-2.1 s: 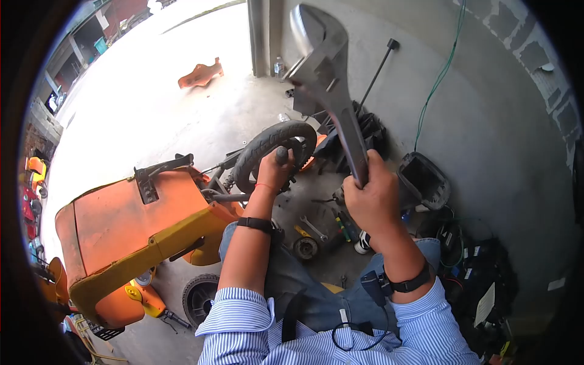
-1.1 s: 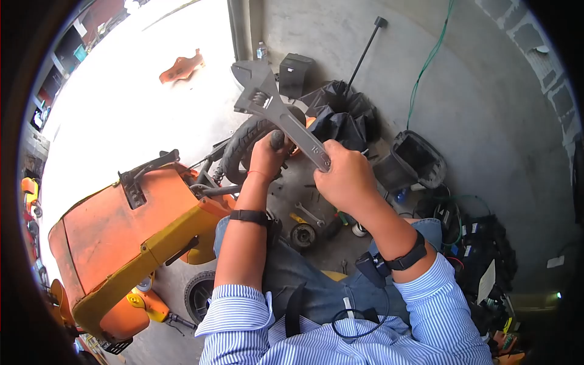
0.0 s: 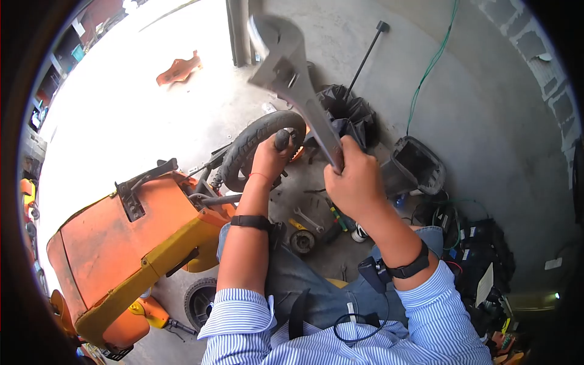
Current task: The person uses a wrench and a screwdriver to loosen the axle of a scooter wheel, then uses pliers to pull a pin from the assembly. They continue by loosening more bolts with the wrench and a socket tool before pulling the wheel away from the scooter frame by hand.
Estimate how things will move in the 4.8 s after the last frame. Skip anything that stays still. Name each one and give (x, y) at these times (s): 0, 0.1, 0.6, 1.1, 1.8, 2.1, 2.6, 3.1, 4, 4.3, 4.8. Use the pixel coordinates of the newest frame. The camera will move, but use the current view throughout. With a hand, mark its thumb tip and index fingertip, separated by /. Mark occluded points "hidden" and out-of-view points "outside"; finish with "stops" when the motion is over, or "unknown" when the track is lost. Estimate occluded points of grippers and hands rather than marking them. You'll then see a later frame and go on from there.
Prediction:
large adjustable wrench: (319, 126) (302, 151) (333, 78) (332, 93) (324, 104) (357, 80) (389, 55) (315, 123) (348, 104) (365, 163) (350, 222)
left hand: (291, 140)/(287, 139) (291, 144)/(287, 142) (292, 134)/(287, 139) (293, 134)/(288, 139) (293, 132)/(289, 138) (293, 131)/(288, 136) (296, 132)/(290, 137) (294, 133)/(289, 138) (299, 144)/(294, 149) (292, 138)/(289, 145) (356, 144)/(355, 139)
right hand: (329, 166)/(336, 148) (325, 183)/(330, 167) (339, 129)/(343, 120) (336, 129)/(336, 124) (334, 141)/(336, 133) (350, 113)/(357, 108) (383, 87)/(383, 86) (334, 152)/(333, 148) (355, 143)/(355, 140) (378, 198)/(378, 195) (345, 244)/(344, 242)

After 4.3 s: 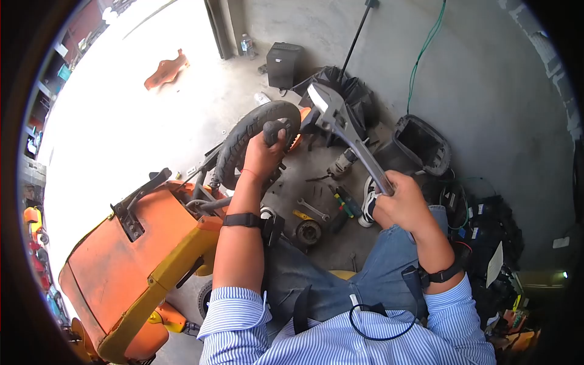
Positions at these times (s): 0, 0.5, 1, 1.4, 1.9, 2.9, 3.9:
large adjustable wrench: (364, 156) (354, 213) (359, 219) (362, 224) (367, 231) (366, 216) (364, 214)
black-handled screwdriver: (271, 134) hidden hidden hidden (363, 77) (265, 138) (270, 149)
left hand: (284, 133)/(281, 140) (354, 132)/(353, 126) (459, 154)/(457, 147) (480, 167)/(479, 159) (377, 78)/(374, 94) (286, 133)/(281, 128) (291, 145)/(290, 139)
right hand: (381, 194)/(381, 190) (351, 235)/(349, 233) (416, 244)/(416, 242) (432, 260)/(433, 258) (363, 230)/(367, 230) (357, 222)/(360, 225) (355, 223)/(357, 225)

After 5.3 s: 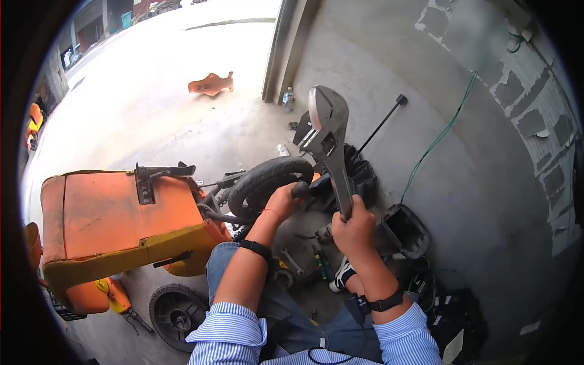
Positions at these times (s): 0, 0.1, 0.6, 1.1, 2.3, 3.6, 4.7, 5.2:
large adjustable wrench: (339, 181) (317, 197) (361, 159) (340, 204) (350, 206) (371, 201) (350, 255) (354, 258)
black-handled screwdriver: (297, 190) (298, 189) (309, 187) (305, 184) (303, 181) (305, 181) (281, 178) (290, 185)
left hand: (303, 197)/(303, 192) (302, 195)/(301, 190) (310, 195)/(308, 189) (305, 189)/(303, 186) (302, 189)/(301, 184) (306, 187)/(303, 184) (297, 174)/(293, 187) (306, 185)/(300, 194)
right hand: (341, 214)/(346, 208) (328, 222)/(331, 220) (358, 199)/(359, 195) (340, 231)/(344, 227) (346, 240)/(349, 237) (359, 231)/(362, 228) (349, 276)/(350, 276) (351, 275)/(351, 275)

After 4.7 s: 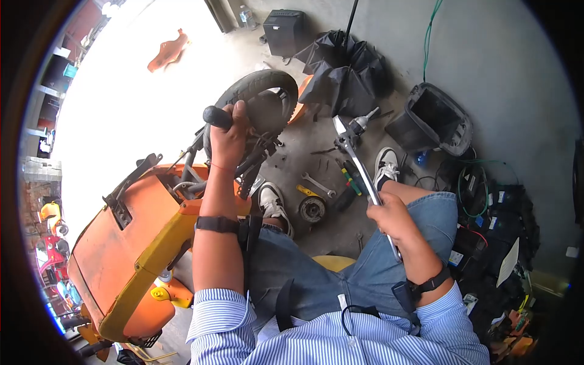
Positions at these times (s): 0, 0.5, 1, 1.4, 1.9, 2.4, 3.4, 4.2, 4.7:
large adjustable wrench: (366, 180) (370, 186) (370, 174) (364, 181) (364, 188) (356, 174) (297, 155) (322, 154) (358, 223)
black-handled screwdriver: (222, 120) (240, 120) (249, 123) (241, 128) (234, 134) (245, 134) (260, 120) (274, 127) (223, 127)
left hand: (240, 102)/(245, 121) (263, 108)/(261, 124) (266, 112)/(262, 125) (260, 119)/(257, 129) (253, 121)/(253, 133) (257, 124)/(253, 136) (267, 124)/(264, 116) (276, 132)/(276, 126) (241, 114)/(245, 129)
right hand: (370, 211)/(372, 211) (370, 213)/(371, 212) (374, 211)/(376, 209) (365, 222)/(367, 220) (365, 220)/(369, 219) (368, 231)/(373, 225) (317, 198)/(320, 191) (332, 202)/(337, 197) (355, 239)/(357, 241)

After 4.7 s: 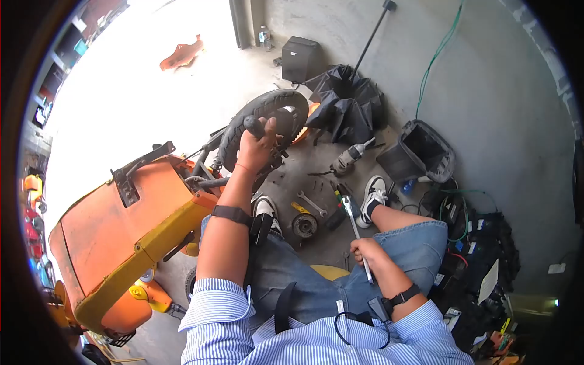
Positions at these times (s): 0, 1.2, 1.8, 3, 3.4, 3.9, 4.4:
large adjustable wrench: (355, 232) (453, 113) (349, 147) (364, 168) (367, 236) (364, 234) (363, 234)
black-handled screwdriver: (255, 128) (292, 133) (299, 122) (302, 131) (270, 119) (280, 132) (280, 133)
left hand: (275, 120)/(274, 134) (299, 138)/(296, 135) (300, 131)/(298, 127) (306, 136)/(302, 137) (284, 118)/(282, 124) (297, 128)/(289, 138) (296, 131)/(288, 139)
right hand: (352, 246)/(354, 247) (412, 190)/(414, 181) (353, 189)/(359, 186) (362, 204)/(363, 203) (365, 256)/(367, 256) (362, 252)/(365, 250) (361, 253)/(364, 251)

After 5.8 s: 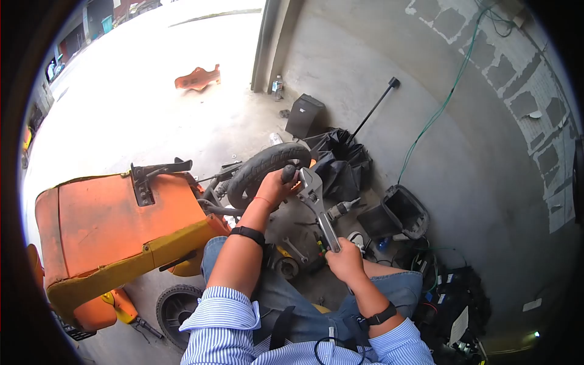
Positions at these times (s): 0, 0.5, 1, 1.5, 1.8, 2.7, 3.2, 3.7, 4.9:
large adjustable wrench: (327, 226) (370, 193) (335, 209) (364, 209) (362, 223) (359, 228) (370, 220) (326, 219) (364, 191)
black-handled screwdriver: (287, 174) (301, 177) (301, 176) (304, 175) (283, 167) (302, 186) (296, 184) hidden (300, 180)
left hand: (298, 182)/(296, 180) (305, 183)/(301, 179) (306, 184)/(304, 181) (311, 178)/(305, 180) (298, 167)/(292, 175) (310, 190)/(308, 188) (307, 184)/(300, 187) (306, 192)/(306, 186) (306, 187)/(304, 182)
right hand: (331, 251)/(335, 249) (367, 227)/(367, 222) (346, 232)/(347, 229) (362, 241)/(363, 238) (358, 250)/(360, 249) (357, 259)/(359, 257) (363, 250)/(366, 247) (334, 241)/(338, 236) (360, 221)/(362, 219)

